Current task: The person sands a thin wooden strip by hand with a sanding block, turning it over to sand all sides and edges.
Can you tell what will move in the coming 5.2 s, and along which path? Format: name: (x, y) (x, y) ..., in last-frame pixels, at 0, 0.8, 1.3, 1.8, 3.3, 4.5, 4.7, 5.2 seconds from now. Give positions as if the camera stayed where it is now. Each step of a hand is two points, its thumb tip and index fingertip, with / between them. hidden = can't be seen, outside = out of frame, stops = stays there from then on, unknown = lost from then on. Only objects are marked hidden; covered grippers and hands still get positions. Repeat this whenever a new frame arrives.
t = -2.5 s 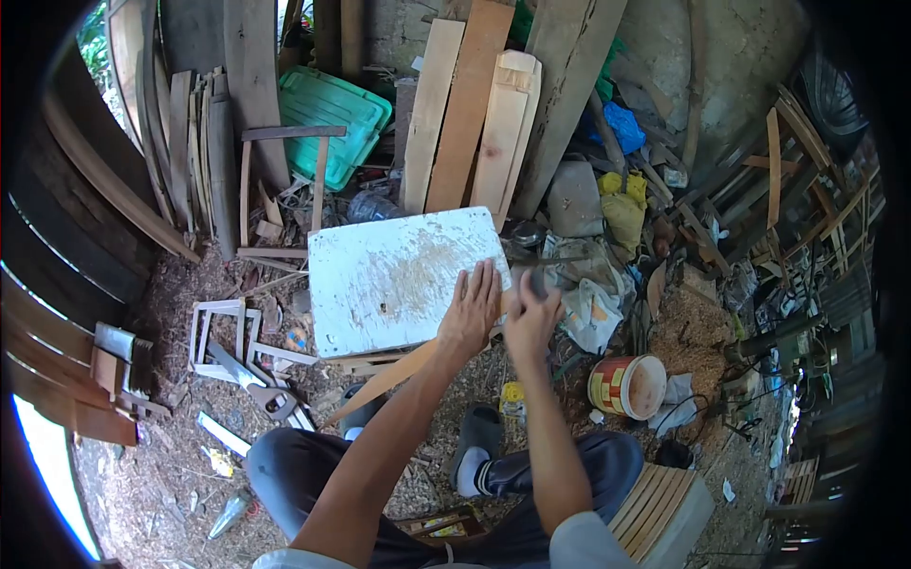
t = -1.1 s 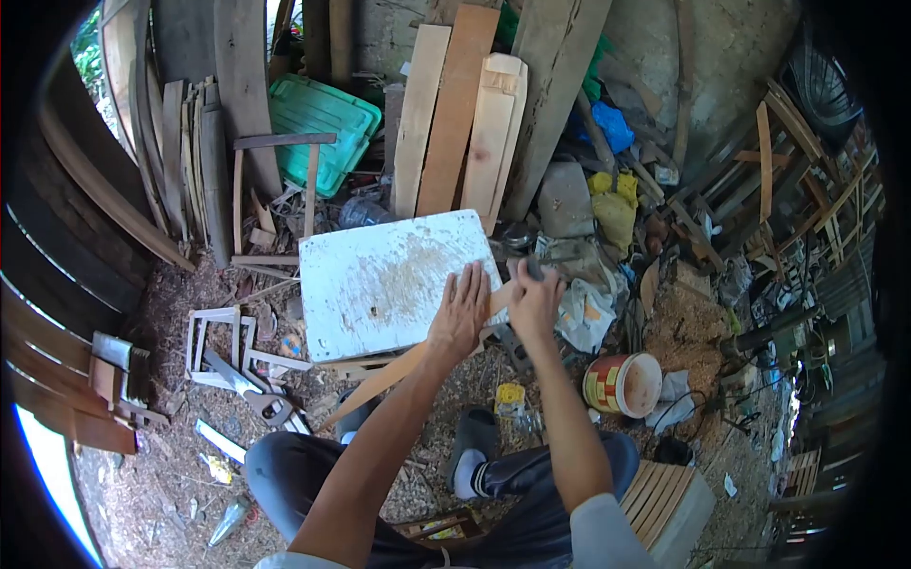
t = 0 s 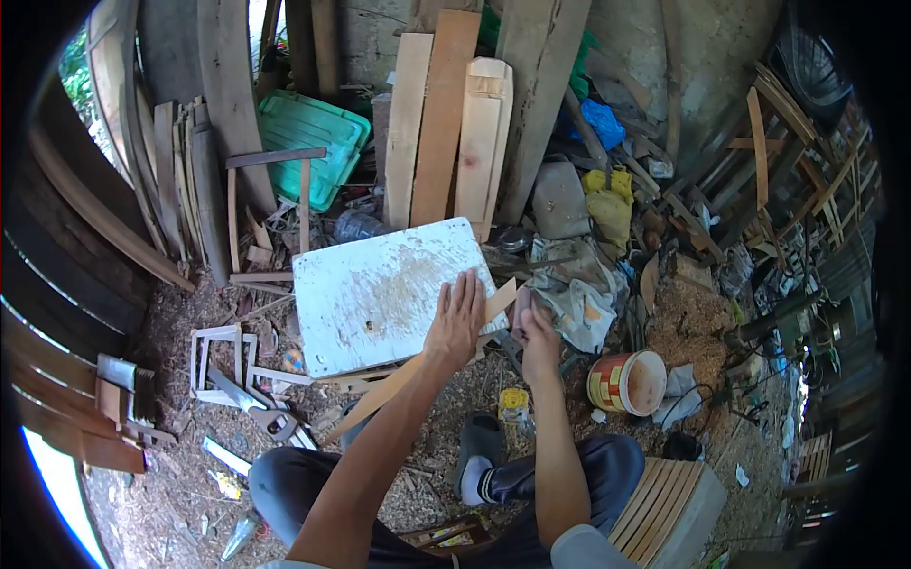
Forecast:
sanding block: (522, 306) (520, 299) (516, 272) (517, 274) (511, 263) (522, 285) (521, 294) (530, 282)
right hand: (528, 305)/(529, 293) (528, 295)/(521, 284) (525, 270)/(522, 261) (521, 280)/(519, 269) (518, 264)/(515, 258) (509, 303)/(513, 277) (508, 313)/(510, 286) (510, 301)/(518, 279)

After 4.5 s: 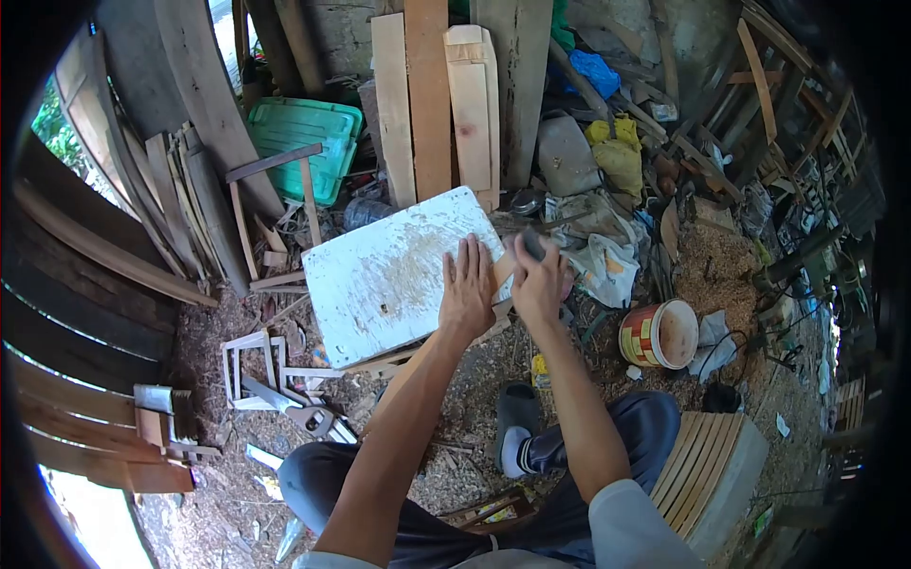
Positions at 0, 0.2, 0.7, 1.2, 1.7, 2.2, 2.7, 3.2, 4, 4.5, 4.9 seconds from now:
thin wooden strip: (423, 351) (422, 351) (423, 351) (423, 349) (423, 349) (504, 263) (461, 288) (462, 300) (454, 301) (449, 304) (441, 304)
sanding block: (532, 246) (533, 255) (541, 241) (519, 277) (527, 234) (565, 204) (548, 194) (527, 199) (496, 215) (486, 217) (478, 221)
left hand: (486, 300)/(479, 246) (486, 298)/(479, 244) (487, 299)/(479, 246) (490, 296)/(478, 243) (487, 303)/(479, 248) (502, 279)/(494, 257) (472, 226)/(472, 215) (470, 208)/(467, 191) (438, 188)/(438, 178) (398, 183)/(423, 155) (409, 184)/(400, 158)
right hand: (521, 266)/(522, 238) (522, 277)/(519, 248) (523, 264)/(527, 240) (508, 292)/(503, 265) (511, 257)/(514, 230) (565, 200)/(556, 202) (529, 208)/(520, 201) (480, 224)/(497, 194) (451, 246)/(472, 209) (453, 246)/(455, 211) (447, 252)/(452, 217)

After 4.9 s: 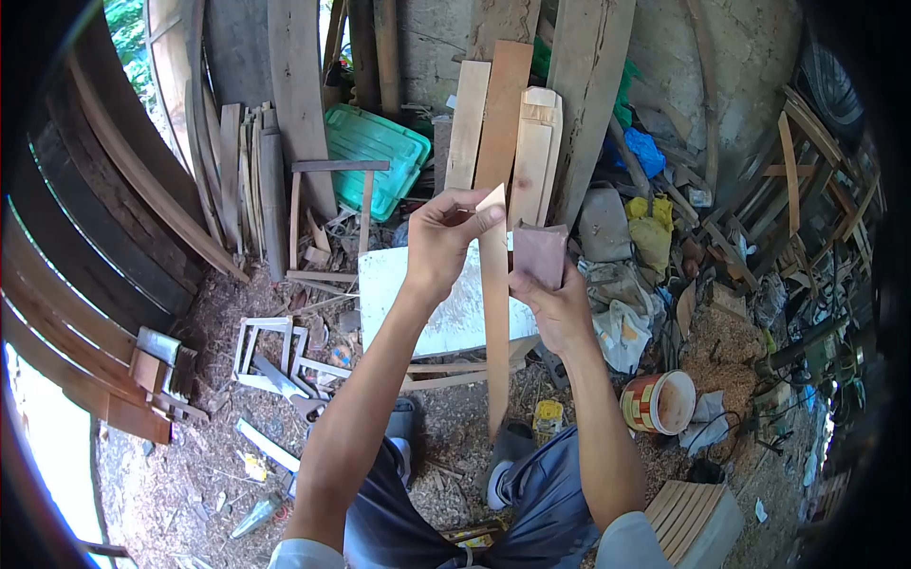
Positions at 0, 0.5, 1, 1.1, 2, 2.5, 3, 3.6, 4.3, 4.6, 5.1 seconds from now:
thin wooden strip: (497, 313) (498, 320) (515, 309) (519, 308) (476, 368) (552, 290) (440, 364) (451, 362) stops
sanding block: (539, 255) (552, 256) (554, 259) (558, 261) (572, 256) (590, 293) (556, 302) (561, 295) (561, 299) (559, 306) (556, 298)
left hand: (497, 212)/(492, 191) (526, 250)/(523, 233) (518, 213)/(521, 205) (520, 221)/(522, 206) (558, 248)/(551, 207) (547, 304)/(550, 280) (529, 344)/(542, 286) stops
right hand: (513, 272)/(518, 248) (517, 269)/(529, 247) (523, 273)/(540, 251) (527, 272)/(543, 250) (547, 266)/(567, 236) (601, 280)/(589, 280) (563, 293)/(557, 286) (564, 289)/(557, 286) (563, 294)/(560, 290) (565, 299)/(558, 294) (565, 288)/(555, 285)

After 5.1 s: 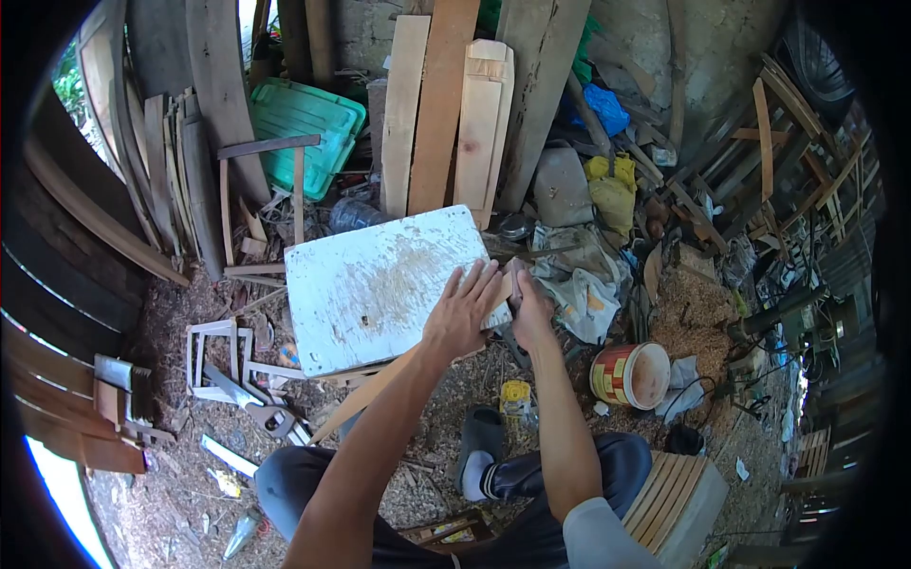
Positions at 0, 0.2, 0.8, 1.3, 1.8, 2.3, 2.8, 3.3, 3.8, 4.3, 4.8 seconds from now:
right hand: (524, 269)/(512, 264) (526, 281)/(519, 272) (524, 282)/(515, 269) (520, 268)/(516, 256) (520, 276)/(516, 265) (521, 261)/(517, 250) (526, 288)/(519, 274) (520, 263)/(516, 249) (524, 278)/(519, 264) (528, 274)/(519, 269) (523, 269)/(516, 264)

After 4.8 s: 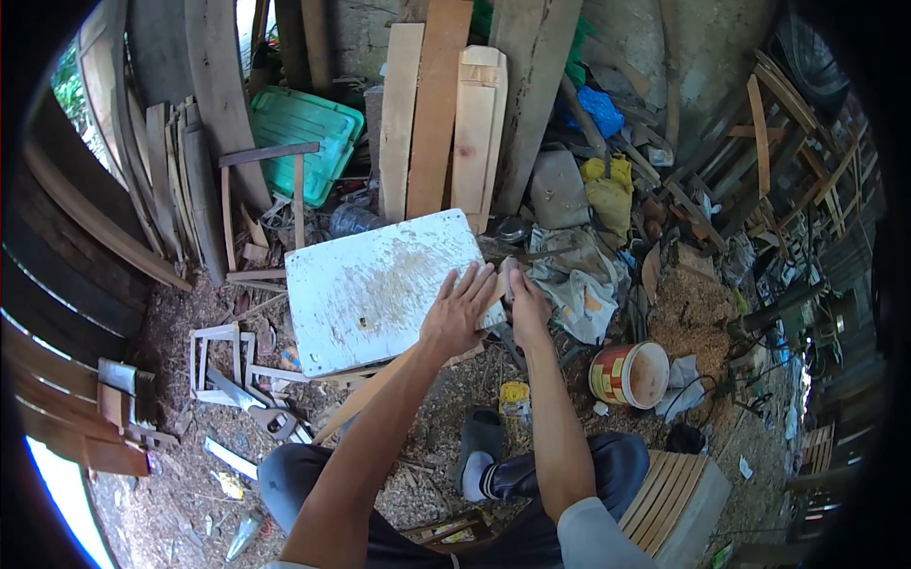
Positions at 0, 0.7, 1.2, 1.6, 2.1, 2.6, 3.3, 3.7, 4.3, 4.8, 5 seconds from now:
thin wooden strip: (401, 361) (412, 346) (433, 341) (446, 364) (411, 363) (484, 302) (430, 357) (403, 359) (403, 359) (454, 344) (436, 357)
sanding block: (508, 279) (534, 266) (549, 255) (548, 284) (509, 267) (543, 277) (560, 269) (551, 270) (547, 272) (548, 265) (540, 267)
left hand: (483, 336)/(493, 274) (499, 334)/(496, 274) (484, 292)/(482, 260) (472, 297)/(488, 292) (423, 287)/(420, 287) (472, 301)/(473, 295) (531, 273)/(533, 273) (506, 299)/(496, 266) (500, 297)/(492, 272) (504, 273)/(499, 257) (490, 287)/(496, 284)
right hand: (516, 270)/(510, 266) (543, 256)/(531, 255) (546, 251)/(538, 243) (533, 285)/(535, 245) (502, 246)/(505, 224) (552, 249)/(545, 254) (576, 247)/(555, 246) (565, 252)/(545, 247) (555, 250)/(542, 249) (529, 272)/(533, 248) (521, 274)/(527, 249)

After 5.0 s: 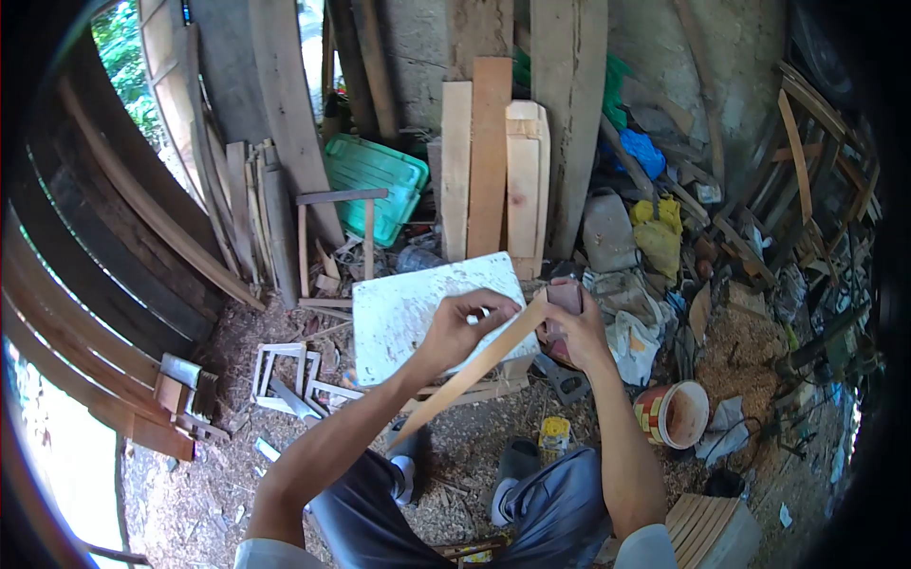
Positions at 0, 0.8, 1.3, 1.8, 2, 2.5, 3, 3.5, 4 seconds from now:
thin wooden strip: (468, 374) (458, 297) (443, 362) (441, 364) (440, 364) (439, 364) stops
sanding block: (562, 302) (491, 285) (568, 315) (562, 322) (553, 328) (554, 311) (553, 323) stops
left hand: (508, 313)/(515, 312) (456, 304)/(452, 289) (530, 336)/(529, 317) (526, 361)/(524, 303) stops
right hand: (544, 307)/(553, 286) (472, 285)/(483, 268) (565, 309)/(573, 304) (571, 308)/(564, 307) (557, 320)/(552, 317) (553, 309)/(553, 308) (560, 323)/(555, 320) unknown

